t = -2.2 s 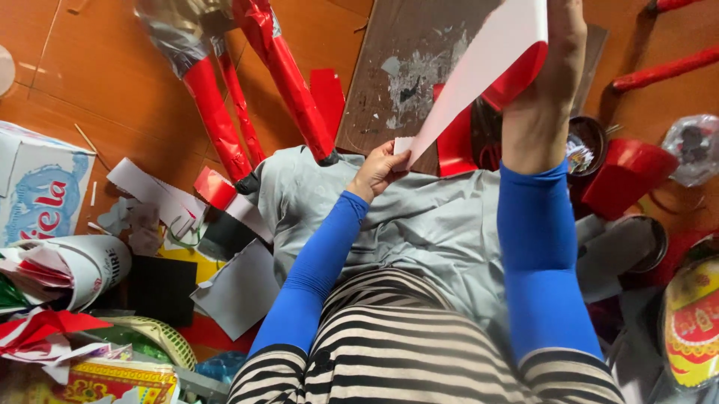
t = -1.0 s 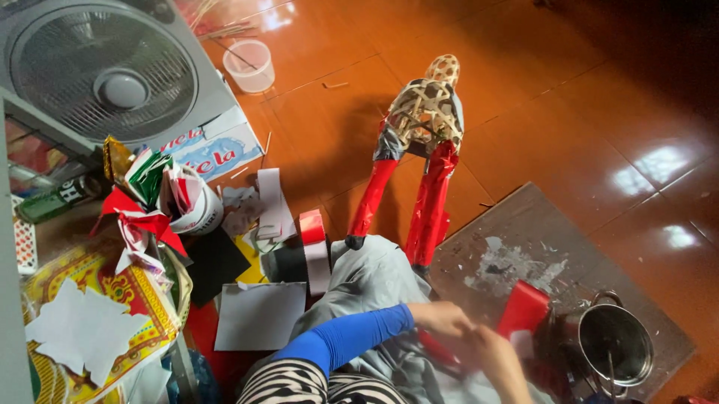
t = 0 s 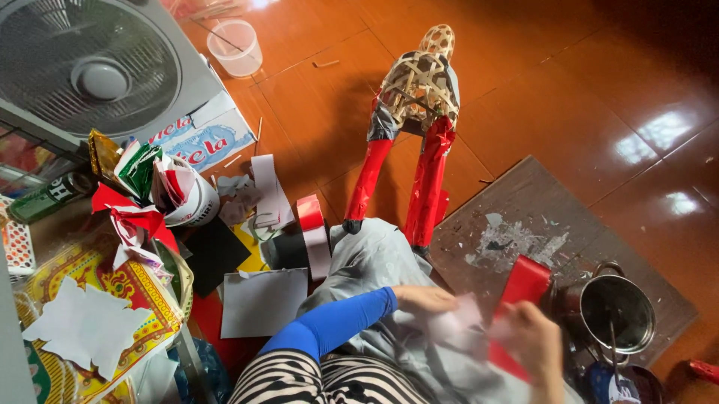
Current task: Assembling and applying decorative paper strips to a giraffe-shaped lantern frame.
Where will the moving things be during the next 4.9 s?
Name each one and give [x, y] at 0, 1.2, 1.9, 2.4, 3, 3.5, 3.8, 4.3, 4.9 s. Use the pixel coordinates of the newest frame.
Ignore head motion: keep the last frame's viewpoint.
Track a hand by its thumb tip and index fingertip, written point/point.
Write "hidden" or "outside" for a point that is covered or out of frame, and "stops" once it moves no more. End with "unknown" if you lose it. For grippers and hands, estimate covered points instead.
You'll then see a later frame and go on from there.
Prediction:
red paper strip with white back: [463, 323] [450, 305] [528, 297] [466, 280] [470, 277] [471, 286] [465, 289] [462, 286] [475, 279]
red paper strip with white back: [463, 323] [436, 321] [522, 304] [457, 297] [460, 287] [488, 286] [501, 292] [494, 296] [522, 290]
thin glue brush stick: [613, 346] [613, 346] [613, 346] [610, 354] [600, 359] [527, 297] [530, 271] [501, 313] [497, 341]
left hand: [459, 306]/[459, 315] [460, 306]/[472, 289] [452, 324]/[462, 312] [447, 305]/[446, 293] [446, 298]/[442, 292] [446, 317]/[444, 304] [440, 322]/[443, 311] [433, 318]/[434, 319] [444, 295]/[454, 302]
right hand: [504, 314]/[499, 314] [625, 369]/[606, 347] [559, 286]/[557, 287] [585, 360]/[617, 361] [606, 370]/[607, 369] [516, 346]/[518, 332] [500, 306]/[498, 304] [467, 372]/[468, 347] [458, 403]/[460, 389]

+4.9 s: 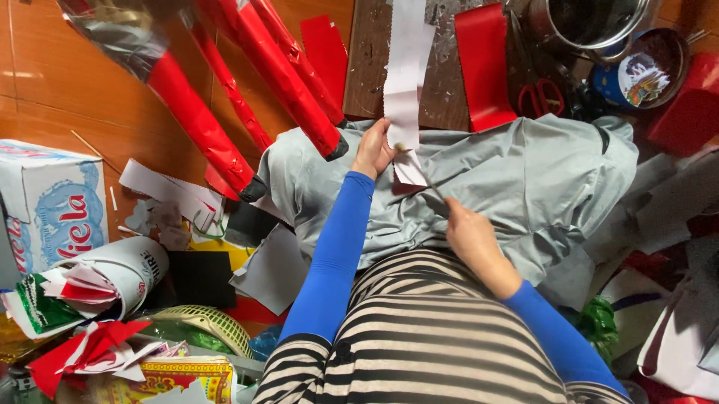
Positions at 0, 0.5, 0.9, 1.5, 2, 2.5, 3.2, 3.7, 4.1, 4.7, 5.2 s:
woven bamboo animal frame with red legs: [185, 28] [185, 28] [185, 28] [185, 28] [185, 28] [185, 28] [185, 28] [185, 28] [185, 28] [185, 28] [216, 16]
red paper strip with white back: [403, 73] [407, 79] [407, 84] [404, 100] [390, 132] [314, 219] [192, 63] [191, 57] [224, 40] [149, 65] [183, 77]
red paper strip with white back: [410, 101] [416, 102] [416, 106] [403, 153] [401, 120] stops
thin glue brush stick: [425, 178] [431, 43] [447, 48] [598, 106] stops
left hand: [386, 119]/[402, 116] [394, 129]/[408, 128] [393, 133]/[404, 130] [409, 129]/[410, 118] [365, 113]/[362, 79] [274, 214]/[275, 210] [137, 123]/[139, 123] [211, 69]/[196, 57] [220, 55]/[217, 51] [127, 62]/[132, 55] [164, 54]/[172, 55]
right hand: [454, 214]/[450, 199] [438, 80]/[433, 58] [445, 79]/[441, 55] [580, 78]/[557, 72] [431, 184]/[426, 167] [357, 214]/[355, 218] outside [243, 17]/[235, 17] [247, 8]/[239, 11] [202, 52]/[185, 35] [206, 69]/[190, 44]

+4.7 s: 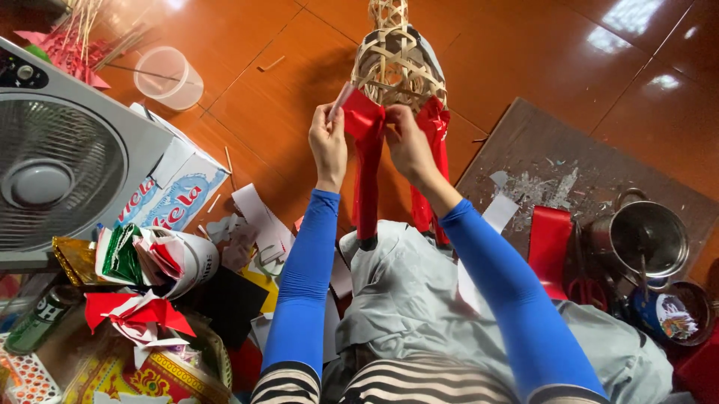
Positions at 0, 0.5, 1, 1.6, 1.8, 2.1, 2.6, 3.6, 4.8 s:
woven bamboo animal frame with red legs: [399, 101] [396, 113] [401, 114] [390, 127] stops
red paper strip with white back: [364, 117] [362, 132] [369, 133] [360, 136] stops
red paper strip with white back: [485, 230] [485, 230] [485, 230] [485, 230] [483, 240] [481, 229] [476, 230] [467, 246] [470, 244]
thin glue brush stick: [643, 273] [643, 273] [643, 273] [643, 273] [643, 273] [643, 273] [663, 259] [531, 273] [504, 314]
left hand: [340, 109]/[343, 107] [343, 115]/[346, 118] [349, 125]/[349, 115] [317, 145]/[324, 136] [335, 236]/[338, 234] [439, 299]/[446, 295] [459, 245]/[454, 252] [458, 266]/[453, 253] [464, 250]/[470, 251]
right hand: [389, 126]/[386, 114] [380, 135]/[384, 119] [384, 135]/[389, 118] [402, 158]/[403, 131] [488, 215]/[497, 197] [490, 271]/[495, 262] [616, 267]/[630, 264] [528, 292]/[522, 282] [505, 352]/[506, 333]

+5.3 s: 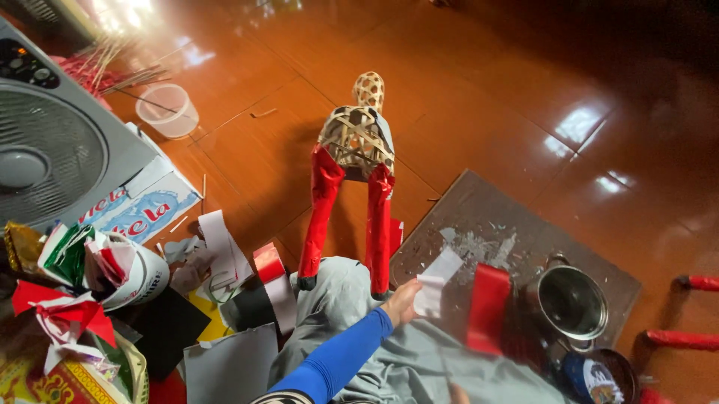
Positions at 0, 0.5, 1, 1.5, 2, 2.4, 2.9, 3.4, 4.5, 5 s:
woven bamboo animal frame with red legs: [354, 165] [354, 165] [354, 165] [354, 165] [354, 165] [354, 165] [354, 165] [376, 139] [397, 149] [410, 165]
red paper strip with white back: [436, 281] [437, 281] [439, 298] [439, 288] [440, 288] [452, 282] [484, 289] [520, 293] [465, 219] [456, 216]
thin glue brush stick: [471, 338] [485, 340] [474, 302] [482, 271] [486, 276] [576, 290] [598, 308] stops
left hand: [423, 281]/[432, 278] [420, 287]/[432, 286] [424, 322]/[433, 325] [415, 318]/[422, 321] [417, 318]/[423, 320] [425, 296]/[440, 303] [460, 284]/[471, 282] [384, 217]/[410, 221] [433, 263]/[422, 236] [413, 227]/[449, 235]

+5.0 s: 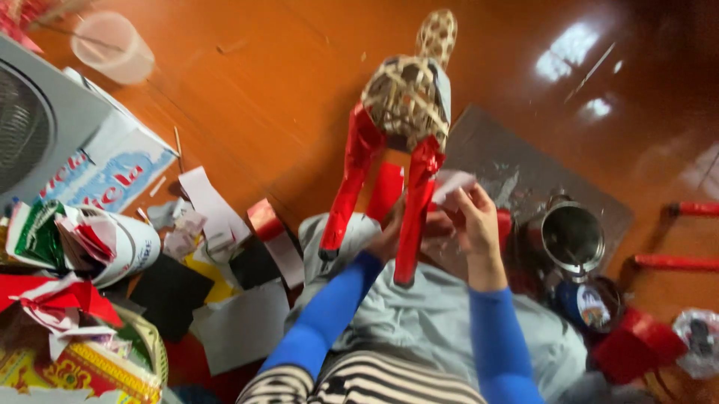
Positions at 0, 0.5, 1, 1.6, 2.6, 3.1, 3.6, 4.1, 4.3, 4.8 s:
woven bamboo animal frame with red legs: [399, 132] [404, 130] [404, 130] [417, 123] [424, 125] [419, 125] [415, 128] stops
red paper strip with white back: [449, 186] [454, 172] [412, 151] [428, 139] [451, 143] [472, 147] [449, 160] stops
left hand: [401, 199]/[439, 203] [409, 170]/[419, 166] [404, 157]/[421, 171] [391, 155]/[410, 145] [445, 174]/[447, 146] [442, 177]/[452, 131] [446, 183]/[454, 131] [446, 182]/[453, 129] stops
right hand: [461, 191]/[458, 184] [490, 170]/[483, 165] [420, 139]/[421, 144] [428, 169]/[410, 158] [455, 166]/[454, 148] [448, 147]/[451, 134] [441, 133]/[439, 134] [455, 125]/[442, 128] [458, 121]/[443, 119] [458, 112]/[440, 112]

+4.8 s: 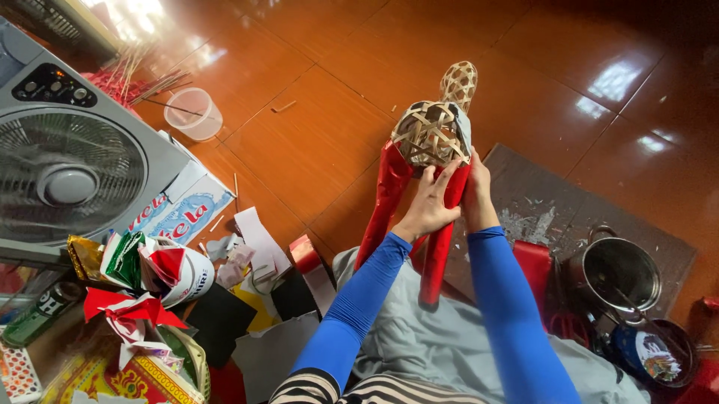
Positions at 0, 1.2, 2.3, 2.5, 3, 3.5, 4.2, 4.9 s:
woven bamboo animal frame with red legs: [427, 160] [437, 166] [445, 167] stops
stack of wide red paper strips: [532, 275] [532, 275] [518, 275] [519, 272] [475, 272] [475, 279] [473, 278] [473, 271]
thin glue brush stick: [637, 311] [637, 311] [637, 311] [637, 311] [637, 311] [623, 295] [535, 326] [484, 302]
left hand: [458, 209]/[457, 157] [375, 258]/[376, 237] [446, 313]/[452, 313] [445, 304]/[449, 306] [445, 292]/[448, 296] [449, 304]/[447, 288] [451, 305]/[450, 295] [451, 299]/[460, 298]
right hand: [474, 146]/[457, 147] [440, 286]/[447, 257] [504, 313]/[528, 307] [520, 305]/[537, 297] [437, 313]/[450, 296] [632, 329]/[631, 323] [540, 321]/[533, 315] [497, 347]/[493, 333]

